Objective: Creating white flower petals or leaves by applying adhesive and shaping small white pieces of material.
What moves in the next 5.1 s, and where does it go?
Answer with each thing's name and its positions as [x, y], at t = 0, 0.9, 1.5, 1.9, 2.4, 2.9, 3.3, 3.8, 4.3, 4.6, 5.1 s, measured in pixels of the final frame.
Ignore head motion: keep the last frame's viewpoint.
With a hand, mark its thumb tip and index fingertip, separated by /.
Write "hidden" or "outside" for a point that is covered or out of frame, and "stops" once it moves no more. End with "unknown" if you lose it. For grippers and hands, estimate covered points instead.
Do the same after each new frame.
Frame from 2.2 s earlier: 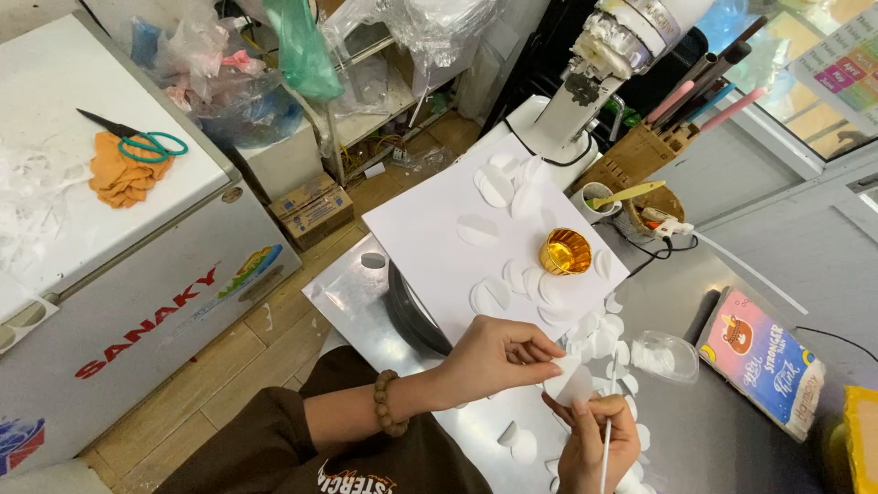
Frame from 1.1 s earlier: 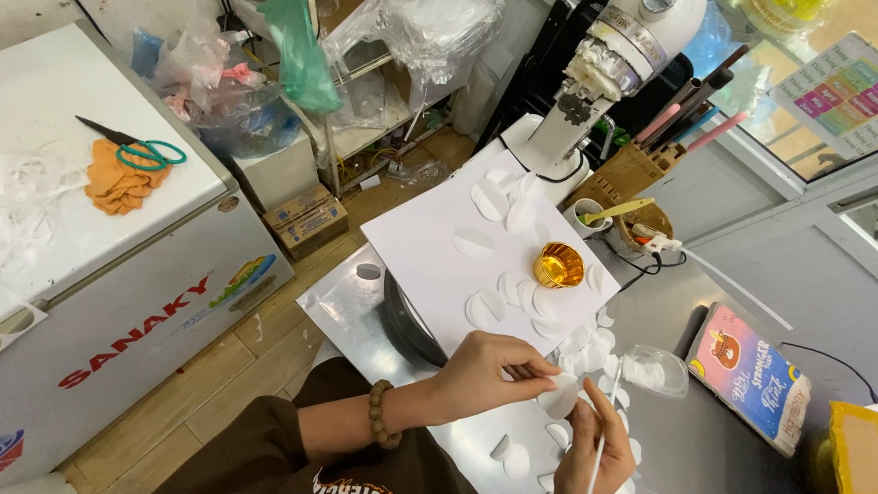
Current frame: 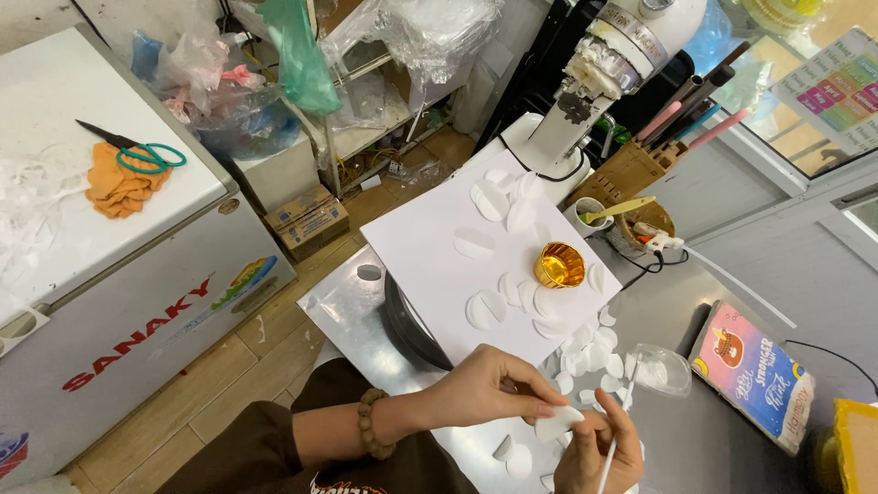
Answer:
thin white brush: [615, 439] [595, 439] [586, 435] [585, 440] [587, 443] [578, 441] [560, 423] [558, 409] [567, 407] [532, 396] [614, 407]
white folded petal: [558, 423] [552, 397] [549, 422] [549, 419] [552, 418] [549, 407] hidden hidden hidden hidden hidden
white folded petal: [475, 243] [475, 243] [475, 243] [475, 243] [475, 243] [475, 243] [475, 243] [475, 243] [465, 264] [466, 309] [478, 351]
left hand: [548, 413]/[563, 404] [543, 389]/[554, 378] [532, 469]/[579, 408] [532, 463]/[575, 404] [534, 438]/[562, 409] [495, 453]/[540, 382] [468, 367]/[480, 325] [461, 260]/[456, 229] [474, 263]/[465, 258] [469, 310]/[461, 302] [479, 358]/[475, 350]
right hand: [580, 420]/[600, 397] [560, 408]/[583, 383] [551, 428]/[564, 381] [555, 429]/[571, 379] [562, 431]/[572, 380] [536, 417]/[583, 384] [528, 412]/[553, 400] [545, 395]/[563, 384] [568, 385]/[578, 378] [527, 385]/[538, 385] [578, 398]/[584, 386]

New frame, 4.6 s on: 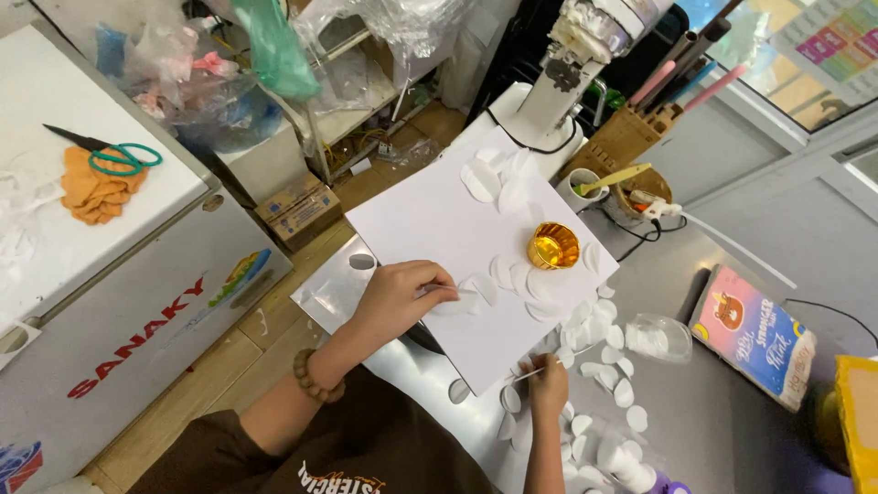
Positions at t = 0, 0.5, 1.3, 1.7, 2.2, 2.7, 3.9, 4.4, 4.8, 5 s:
thin white brush: [532, 372] [612, 379] [571, 395] [566, 402] [577, 436] [583, 412] [635, 268] [680, 389] [553, 400] [593, 406]
white folded petal: [450, 296] [465, 339] [527, 376] [522, 394] [533, 404] [537, 387] [468, 336] [484, 336] [521, 388] [515, 384]
left hand: [456, 295]/[448, 288] [470, 343]/[465, 336] [523, 382]/[517, 354] [534, 382]/[541, 374] [522, 380]/[547, 372] [513, 437]/[536, 405] [458, 349]/[476, 314] [469, 331]/[493, 319] [504, 373]/[531, 360] [499, 371]/[525, 358]
right hand: [526, 362]/[537, 361] [576, 373]/[582, 361] [539, 381]/[543, 377] [547, 394]/[544, 384] [583, 411]/[547, 403] [551, 394]/[561, 380] [647, 248]/[609, 256] [653, 335]/[618, 334] [608, 415]/[565, 398] [613, 395]/[574, 388]

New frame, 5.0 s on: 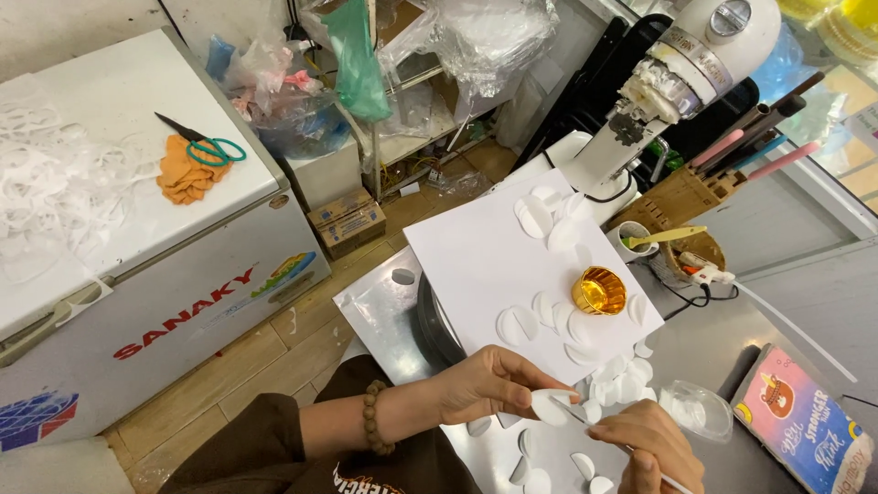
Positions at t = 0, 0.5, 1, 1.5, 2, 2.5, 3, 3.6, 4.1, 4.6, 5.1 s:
thin white brush: [624, 447] [681, 418] [581, 414] [609, 470] [596, 455] [591, 449] [571, 431] [670, 344] [640, 438] [590, 405] [557, 436]
white folded petal: [551, 406] [531, 383] [522, 370] [550, 392] [554, 400] [550, 404] [527, 394] [522, 372] [529, 365] [537, 379] [538, 376]
white folded petal: hidden hidden [557, 377] [562, 411] [557, 406] hidden hidden hidden hidden hidden hidden
left hand: [531, 395]/[557, 389] [514, 382]/[538, 358] [509, 366]/[526, 347] [528, 400]/[550, 375] [534, 408]/[552, 392] [535, 388]/[558, 393] [531, 405]/[542, 395] [516, 370]/[502, 359] [522, 361]/[526, 351] [528, 371]/[536, 365] [530, 370]/[539, 364]
right hand: [648, 439]/[605, 427] [651, 418]/[635, 399] [563, 406]/[565, 379] [578, 432]/[572, 422] [572, 421]/[566, 407] [560, 421]/[565, 406] [550, 415]/[548, 401] [644, 311]/[636, 325] [636, 412]/[624, 383] [606, 426]/[594, 404] [573, 460]/[562, 444]

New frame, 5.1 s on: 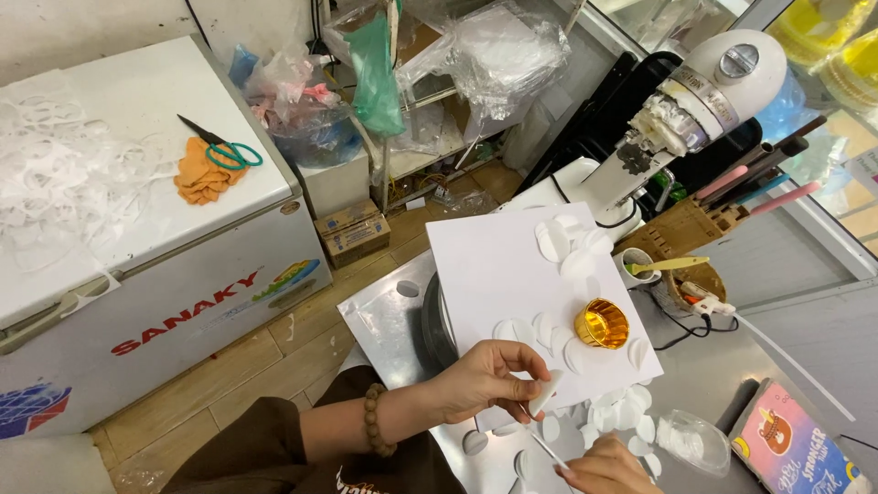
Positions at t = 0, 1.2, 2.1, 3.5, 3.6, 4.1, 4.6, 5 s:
thin white brush: [556, 457] outside [642, 461] [607, 442] [611, 448] outside outside outside
white folded petal: [543, 392] outside [594, 430] hidden hidden outside outside outside
white folded petal: hidden hidden [548, 249] [559, 292] stops
left hand: [536, 386]/[544, 381] [586, 264]/[582, 246] [558, 288]/[541, 281] outside outside/[500, 492] [600, 444]/[616, 441] [611, 426]/[621, 416] [607, 430]/[604, 420]
right hand: [571, 482]/[561, 465] outside [612, 444]/[620, 443] [616, 423]/[618, 426] [621, 429]/[622, 432] outside outside outside

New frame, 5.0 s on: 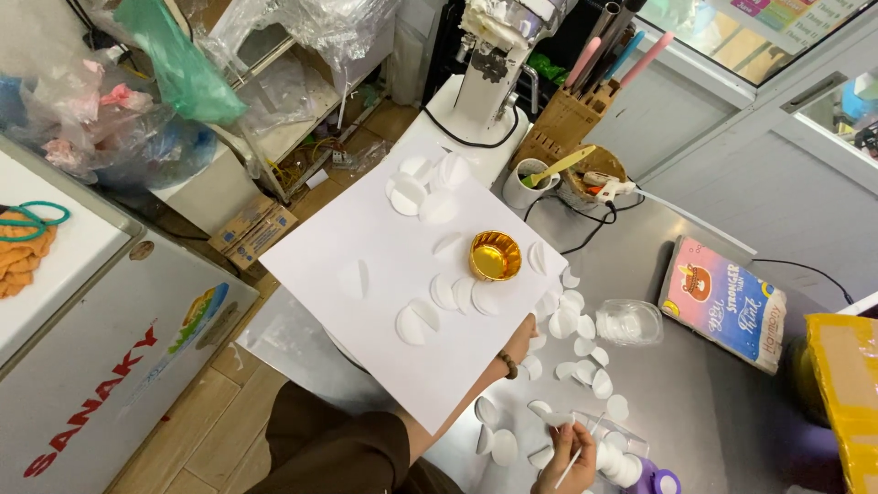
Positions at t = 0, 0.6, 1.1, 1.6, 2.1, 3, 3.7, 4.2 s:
thin white brush: [573, 460] [647, 445] [588, 442] [584, 445] [582, 443] [570, 419] [501, 343] [378, 323]
white folded petal: [557, 419] [591, 447] [512, 430] [510, 429] [504, 428] [481, 417] [408, 388] [301, 354]
left hand: [552, 353]/[546, 344] [515, 467]/[494, 465] [474, 451]/[460, 453] [476, 453]/[466, 451] [475, 460]/[478, 437] [445, 483]/[428, 448] [358, 428]/[367, 401] [226, 354]/[237, 344]
right hand: [569, 427]/[569, 422] [611, 457]/[622, 452] [532, 428]/[546, 432] [529, 431]/[544, 434] [528, 423]/[540, 428] [513, 411]/[527, 414] [439, 392]/[449, 373] [343, 345]/[349, 332]

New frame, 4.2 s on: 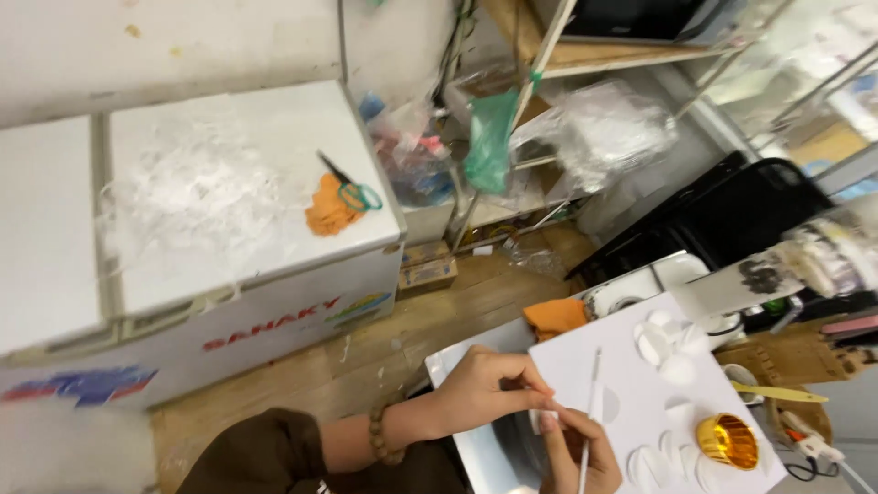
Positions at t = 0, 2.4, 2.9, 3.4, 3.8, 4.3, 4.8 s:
thin white brush: [590, 423] hidden hidden outside outside outside outside
white folded petal: [546, 419] [529, 361] [543, 382] [569, 447] [600, 480] outside outside
left hand: [547, 401]/[544, 394] [512, 350]/[529, 344] [531, 370]/[548, 364] [565, 437]/[581, 429] [596, 471]/[607, 467] [612, 485]/[615, 477] outside

